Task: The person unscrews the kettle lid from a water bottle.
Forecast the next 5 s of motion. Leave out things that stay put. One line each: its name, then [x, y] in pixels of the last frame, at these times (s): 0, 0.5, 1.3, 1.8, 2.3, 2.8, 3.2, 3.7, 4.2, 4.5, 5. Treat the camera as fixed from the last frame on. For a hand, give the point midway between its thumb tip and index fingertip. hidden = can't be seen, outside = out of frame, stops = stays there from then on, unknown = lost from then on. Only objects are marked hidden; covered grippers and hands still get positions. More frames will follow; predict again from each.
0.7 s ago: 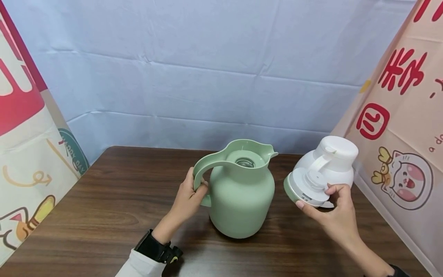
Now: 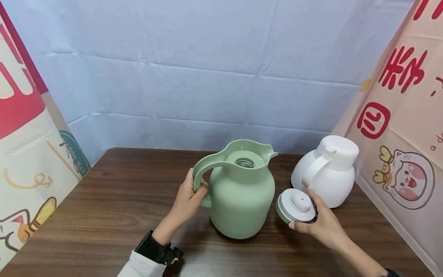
green kettle: [240, 190] [240, 190] [241, 191] [241, 190] [238, 186] [235, 171] [232, 162] [233, 152] [233, 144] stops
green and white kettle lid: [296, 207] [291, 216] [284, 221] [283, 221] [279, 214] [270, 193] [265, 181] [263, 170] [262, 165] stops
left hand: [210, 183] [210, 182] [211, 183] [209, 183] [206, 179] [206, 166] [206, 157] [210, 149] [214, 142] stops
right hand: [304, 205] [296, 216] [291, 222] [291, 222] [286, 215] [276, 194] [272, 182] [270, 173] [270, 167] stops

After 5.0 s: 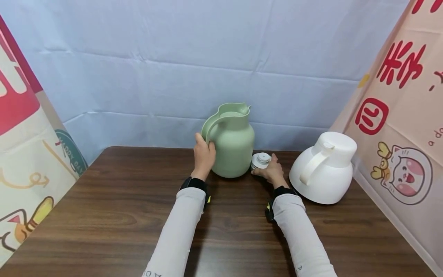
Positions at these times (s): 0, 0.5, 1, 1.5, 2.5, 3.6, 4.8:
left hand: [213, 140] [215, 142] [215, 141] [213, 147] [235, 177] [258, 185] [257, 193]
right hand: [269, 161] [272, 155] [269, 155] [272, 157] [286, 165] [310, 168] [307, 172]

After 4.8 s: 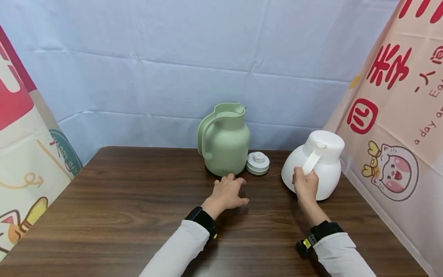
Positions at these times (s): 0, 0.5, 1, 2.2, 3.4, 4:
white kettle: [313, 168] [311, 171] [308, 176] [288, 186] [244, 190] [232, 194]
left hand: [252, 192] [246, 199] [243, 201] [223, 205] [197, 206] [181, 206]
right hand: [301, 171] [300, 179] [297, 187] [286, 207] [265, 215] [256, 220]

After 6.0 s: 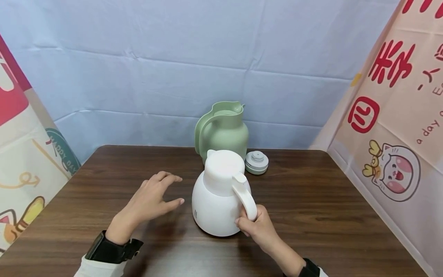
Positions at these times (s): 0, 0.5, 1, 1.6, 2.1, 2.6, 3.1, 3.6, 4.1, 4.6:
white kettle lid: [225, 164] [225, 164] [225, 164] [227, 167] [228, 166] [228, 165] [229, 165] [231, 166] [234, 165] [238, 164]
left hand: [188, 191] [203, 181] [218, 172] [241, 170] [247, 171] stops

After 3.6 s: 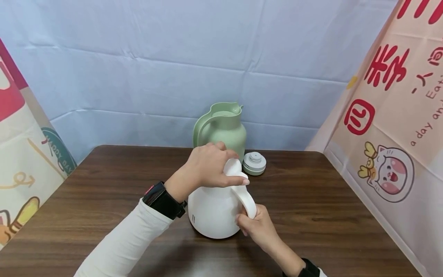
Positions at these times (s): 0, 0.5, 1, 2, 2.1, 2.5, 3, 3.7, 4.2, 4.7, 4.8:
white kettle lid: [230, 166] [233, 165] [236, 165] [231, 169] [231, 169] [224, 172] [223, 170] stops
left hand: [247, 171] [247, 168] [246, 169] [245, 166] [245, 165] [244, 162] [240, 157] [232, 150] [228, 151] [228, 146] [228, 146]

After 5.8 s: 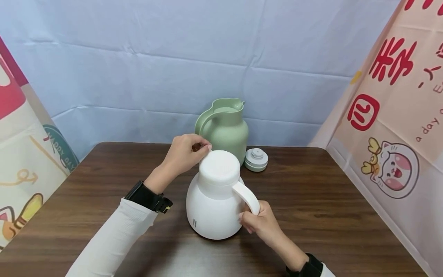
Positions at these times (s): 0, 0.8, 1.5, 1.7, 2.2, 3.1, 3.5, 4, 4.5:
white kettle lid: [219, 165] [220, 166] [221, 166] [222, 166] [224, 161] [214, 156] [225, 165] [228, 165] [230, 164]
left hand: [215, 148] [204, 163] [212, 183] [217, 185] [238, 189] [255, 178] [252, 168] [253, 162] [248, 168]

